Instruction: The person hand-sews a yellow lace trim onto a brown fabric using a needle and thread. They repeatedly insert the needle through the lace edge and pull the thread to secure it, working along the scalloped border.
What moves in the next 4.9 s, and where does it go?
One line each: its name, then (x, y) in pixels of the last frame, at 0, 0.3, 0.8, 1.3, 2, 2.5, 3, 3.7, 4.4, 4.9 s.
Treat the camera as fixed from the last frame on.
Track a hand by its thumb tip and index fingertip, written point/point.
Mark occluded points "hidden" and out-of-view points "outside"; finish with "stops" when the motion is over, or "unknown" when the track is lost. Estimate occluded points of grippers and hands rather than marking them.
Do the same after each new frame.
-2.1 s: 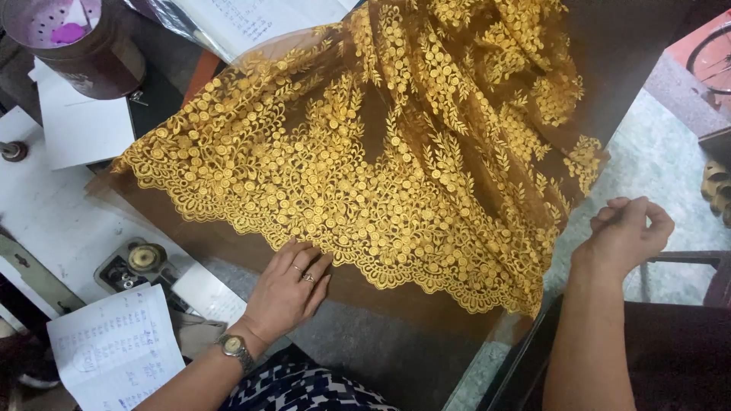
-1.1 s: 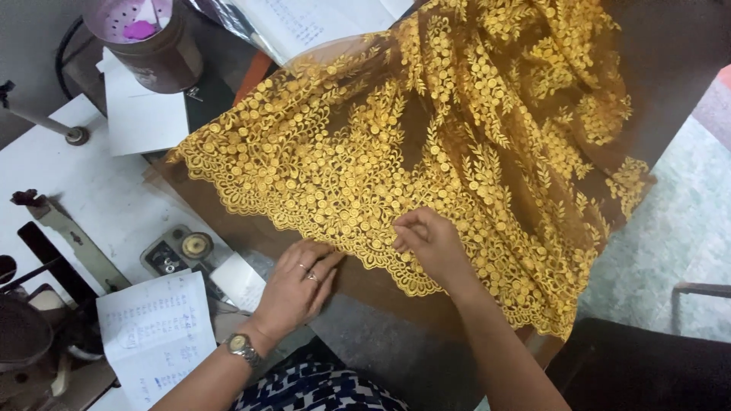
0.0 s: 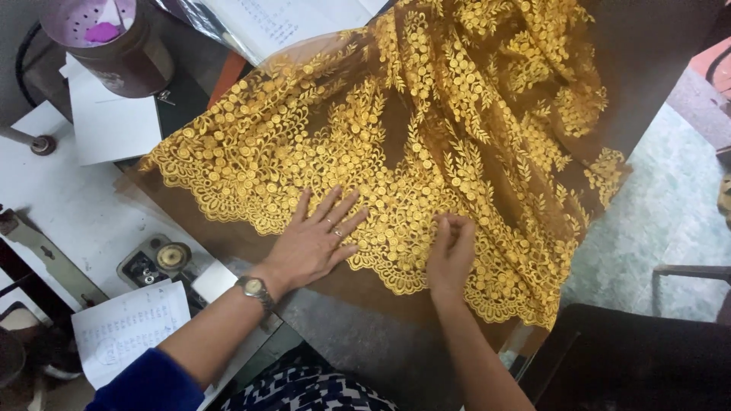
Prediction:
yellow embroidered lace on brown mesh fabric: (405, 162) (424, 163) (442, 166) (449, 168) (446, 168) stops
sewing needle with thread: (442, 217) (488, 220) (531, 227) (493, 224) stops
left hand: (360, 250)/(368, 214) (404, 266)/(410, 224) (443, 254)/(446, 219) (248, 148)/(258, 157) (288, 141)/(290, 141) (278, 141)/(266, 154) (270, 183)/(261, 168) (245, 169)/(241, 164) (249, 182)/(244, 180) (291, 166)/(292, 150)
right hand: (444, 221)/(443, 219) (482, 224)/(485, 223) (534, 230)/(530, 231) (495, 226)/(492, 228) stops

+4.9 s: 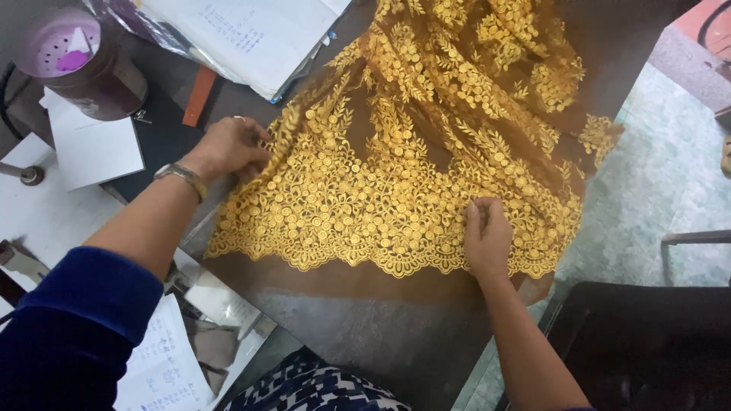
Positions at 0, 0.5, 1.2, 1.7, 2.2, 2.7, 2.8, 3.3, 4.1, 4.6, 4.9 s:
left hand: (270, 161)/(270, 147) (264, 148)/(258, 143) (263, 158)/(258, 153) (219, 140)/(211, 139) (281, 100)/(261, 112) (276, 97)/(266, 98) (278, 97)/(264, 105) (227, 164)/(225, 167) (228, 183)/(220, 178) (224, 203)/(227, 206) (221, 208)/(219, 209)

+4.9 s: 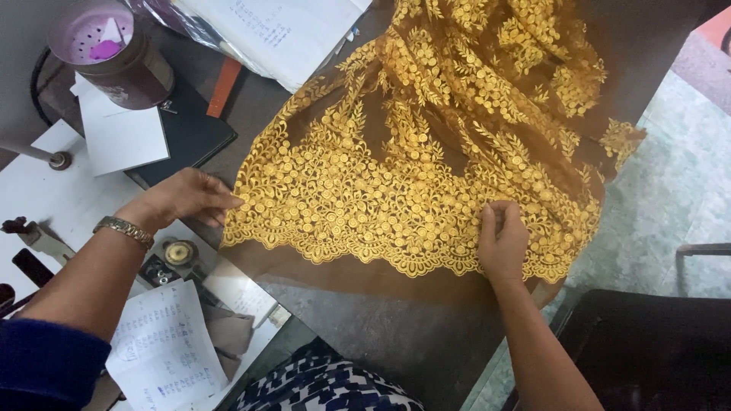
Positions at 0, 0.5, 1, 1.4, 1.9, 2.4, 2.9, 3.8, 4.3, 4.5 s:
sewing needle with thread: (487, 205) (486, 205) (480, 204) (468, 216) (467, 215) (467, 216) (473, 210) (464, 219) (492, 218) (500, 207)
left hand: (240, 205)/(237, 205) (240, 225)/(232, 210) (279, 182)/(281, 149) (331, 245)/(334, 204) (311, 254)/(328, 224) (303, 259)/(330, 247) (311, 234)/(323, 214) (313, 234)/(299, 197) (320, 235)/(307, 195) (338, 237)/(330, 199)
right hand: (489, 209)/(488, 211) (488, 209)/(488, 210) (481, 205)/(477, 205) (467, 218)/(467, 219) (468, 217)/(467, 219) (470, 218)/(467, 220) (477, 210)/(473, 210) (466, 219)/(463, 218) (495, 218)/(491, 220) (502, 208)/(502, 207)

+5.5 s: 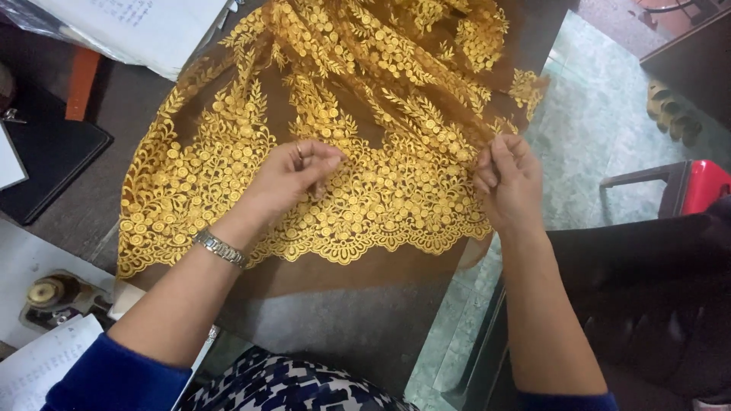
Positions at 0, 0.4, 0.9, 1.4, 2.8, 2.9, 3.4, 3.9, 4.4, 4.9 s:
sewing needle with thread: (496, 138) (487, 141) (499, 143) (481, 154) (372, 230) (371, 231) (371, 232) (370, 232) (365, 232) (362, 232)
left hand: (331, 170)/(338, 167) (330, 178)/(338, 176) (319, 168)/(333, 169) (322, 184)/(325, 161) (352, 272)/(357, 248) stops
right hand: (498, 138)/(495, 141) (489, 141)/(487, 145) (501, 143)/(497, 145) (483, 150)/(484, 149) (377, 238)/(379, 235) (377, 237)/(379, 235) (378, 239)/(380, 236) (377, 237)/(378, 235) (374, 235)/(374, 235) (374, 237)/(371, 234)

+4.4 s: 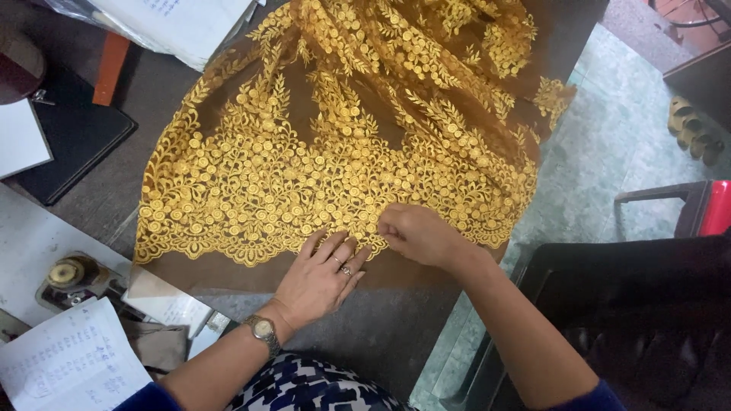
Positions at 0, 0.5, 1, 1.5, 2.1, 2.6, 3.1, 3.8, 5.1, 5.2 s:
sewing needle with thread: (379, 233) (377, 233) (378, 233) (374, 234) (366, 231) (350, 236) (379, 177) (419, 185) (382, 210) (364, 228)
left hand: (363, 275)/(367, 251) (363, 273)/(367, 251) (361, 272)/(365, 251) (360, 272)/(363, 252) (360, 272)/(361, 254) (357, 272)/(363, 250) (358, 269)/(363, 253) (330, 218)/(338, 224) (322, 266)/(331, 249) (330, 272)/(337, 253)
right hand: (388, 237)/(389, 237) (388, 239)/(385, 236) (390, 240)/(386, 236) (383, 241)/(381, 236) (370, 241)/(373, 228) (355, 240)/(354, 241) (378, 174)/(379, 181) (422, 184)/(422, 186) (381, 215)/(381, 214) (364, 229)/(366, 231)

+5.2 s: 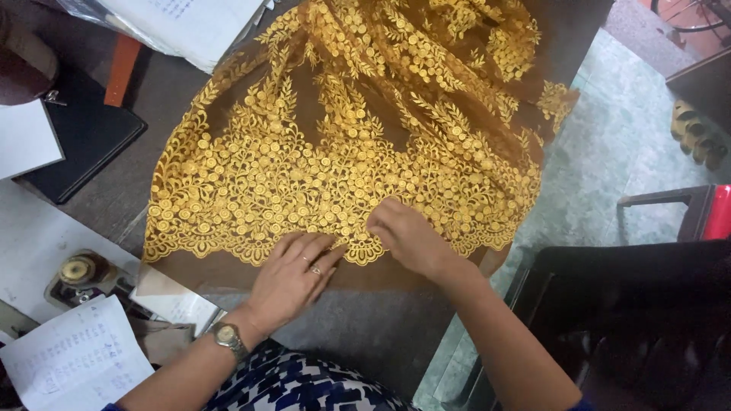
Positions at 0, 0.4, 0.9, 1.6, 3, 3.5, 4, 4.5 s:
sewing needle with thread: (369, 227) (360, 233) (359, 233) (358, 235) (350, 234) stops
left hand: (335, 270)/(342, 252) (343, 272)/(348, 255) (342, 271)/(347, 254) (342, 272)/(347, 254) (337, 270)/(341, 250) (325, 259)/(328, 244) (325, 259)/(328, 244) (319, 243)/(321, 234)
right hand: (369, 229)/(371, 230) (365, 239)/(370, 238) (365, 241)/(369, 239) (369, 243)/(371, 242) (361, 245)/(358, 241) (357, 242)/(356, 237) stops

